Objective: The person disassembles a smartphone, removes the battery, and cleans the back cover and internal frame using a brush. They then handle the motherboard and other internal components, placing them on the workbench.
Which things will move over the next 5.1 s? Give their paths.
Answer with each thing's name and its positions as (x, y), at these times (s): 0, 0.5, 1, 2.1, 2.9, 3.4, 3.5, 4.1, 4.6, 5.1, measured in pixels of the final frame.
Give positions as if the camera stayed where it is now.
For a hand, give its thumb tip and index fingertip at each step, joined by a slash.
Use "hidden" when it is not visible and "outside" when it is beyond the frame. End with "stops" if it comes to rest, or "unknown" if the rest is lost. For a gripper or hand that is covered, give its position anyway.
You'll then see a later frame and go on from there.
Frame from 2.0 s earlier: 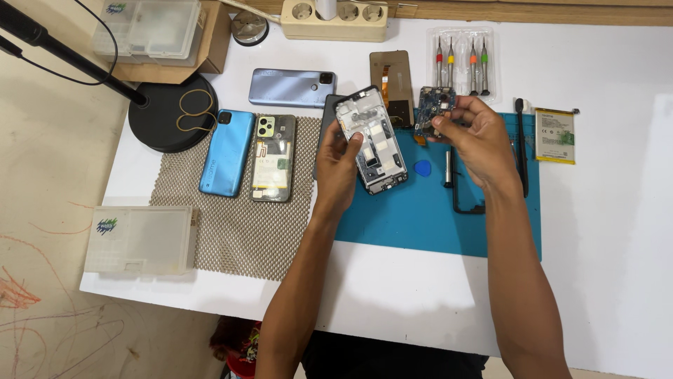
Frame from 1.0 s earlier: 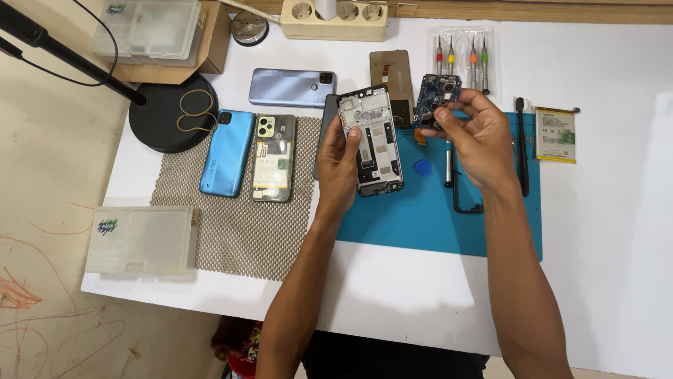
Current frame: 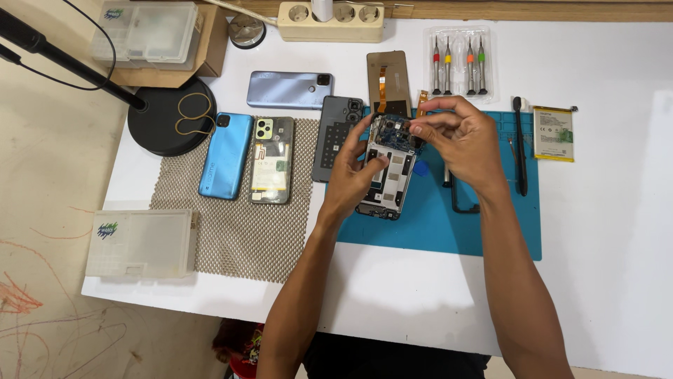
phone internal frame: (386, 169) (386, 168) (380, 159) (375, 157) (380, 162) (380, 161) (379, 160) (373, 159) (384, 171) (384, 185)
blue phone motherboard: (394, 134) (391, 133) (381, 123) (374, 122) (382, 128) (385, 129) (385, 129) (372, 125) (391, 135) (424, 109)
left hand: (386, 159)/(373, 115) (394, 150)/(376, 115) (379, 141)/(384, 143) (372, 136)/(377, 144) (382, 140)/(384, 148) (386, 143)/(383, 139) (386, 144)/(383, 141) (374, 139)/(374, 141) (389, 151)/(390, 153) (401, 180)/(389, 161)
right hand: (415, 127)/(420, 107) (411, 127)/(418, 109) (410, 141)/(418, 132) (404, 135)/(405, 138) (410, 128)/(411, 131) (412, 126)/(413, 132) (411, 126)/(412, 133) (415, 132)/(414, 134) (411, 128)/(409, 118) (451, 107)/(448, 99)

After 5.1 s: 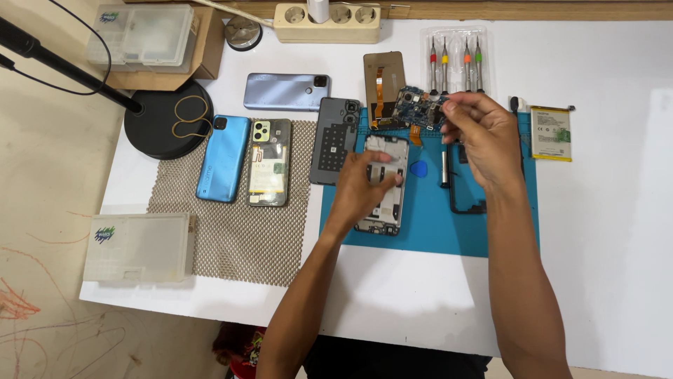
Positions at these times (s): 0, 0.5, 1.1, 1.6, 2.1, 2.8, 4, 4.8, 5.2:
blue phone motherboard: (421, 108) (430, 108) (396, 135) (397, 135) (400, 136) (399, 131) (404, 134) (408, 136) (418, 137)
left hand: (399, 180)/(387, 161) (398, 189)/(377, 168) (390, 149)/(389, 133) (390, 150)/(391, 141) (392, 151)/(397, 140) (382, 148)/(394, 140) (393, 163)/(397, 145) (412, 173)/(407, 155) (413, 175)/(408, 157)
right hand: (448, 106)/(445, 99) (460, 104)/(456, 97) (423, 131)/(420, 123) (407, 142)/(407, 137) (419, 134)/(411, 132) (406, 145)/(407, 124) (418, 135)/(417, 109) (408, 168)/(404, 111) (428, 152)/(408, 111)

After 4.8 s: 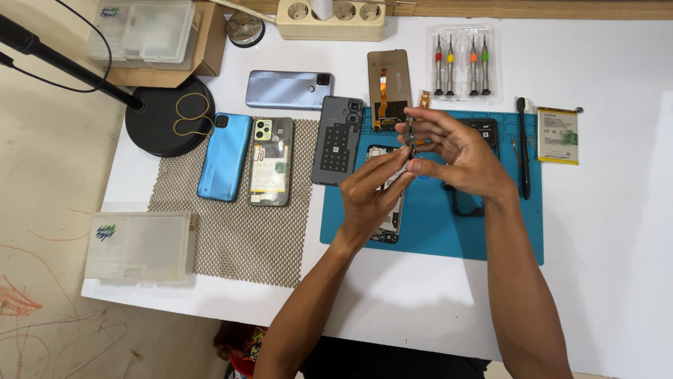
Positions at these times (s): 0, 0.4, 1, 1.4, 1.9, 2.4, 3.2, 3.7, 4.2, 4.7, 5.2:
blue phone motherboard: (410, 137) (420, 138) (410, 139) (405, 143) (389, 144) (374, 139) (374, 161) (385, 163) (385, 169) stops
blue plastic pry pick: (423, 175) (423, 175) (423, 175) (423, 175) (423, 175) (423, 175) (421, 171) (416, 138) (410, 138) stops
left hand: (414, 174)/(409, 156) (415, 176)/(411, 158) (395, 157)/(395, 145) (398, 161)/(389, 135) (395, 157)/(394, 141) (378, 151)/(368, 125) (354, 138)/(412, 148) (367, 144)/(401, 146) (392, 155)/(405, 154) (396, 160)/(406, 163) (398, 159)/(403, 164)
right hand: (410, 169)/(407, 112) (431, 153)/(411, 112) (429, 127)/(411, 130) (452, 135)/(454, 128) (437, 155)/(446, 146) (436, 145)/(435, 140) (421, 180)/(431, 168) (415, 146)/(413, 136) (415, 137)/(408, 133) (415, 140)/(409, 136) (413, 142)/(409, 136)

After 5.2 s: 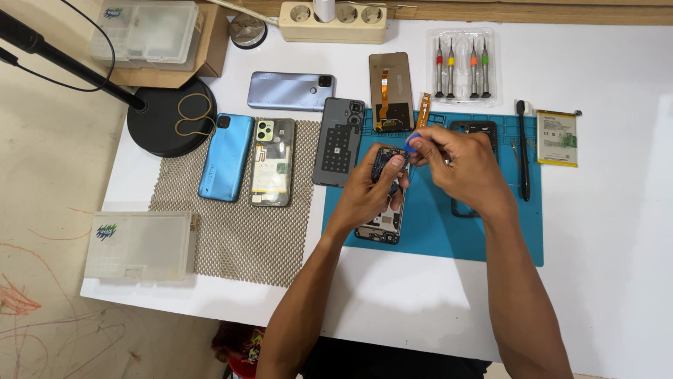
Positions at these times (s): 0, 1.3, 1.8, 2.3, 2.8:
blue plastic pry pick: (412, 142) (402, 144) (407, 154) (404, 152) (436, 146)
left hand: (400, 160)/(404, 164) (405, 163)/(411, 163) (410, 170)/(412, 176) (408, 169)/(413, 169) (395, 152)/(405, 162)
right hand: (415, 143)/(411, 137) (402, 147)/(401, 138) (407, 148)/(404, 148) (405, 148)/(403, 147) (428, 150)/(431, 136)

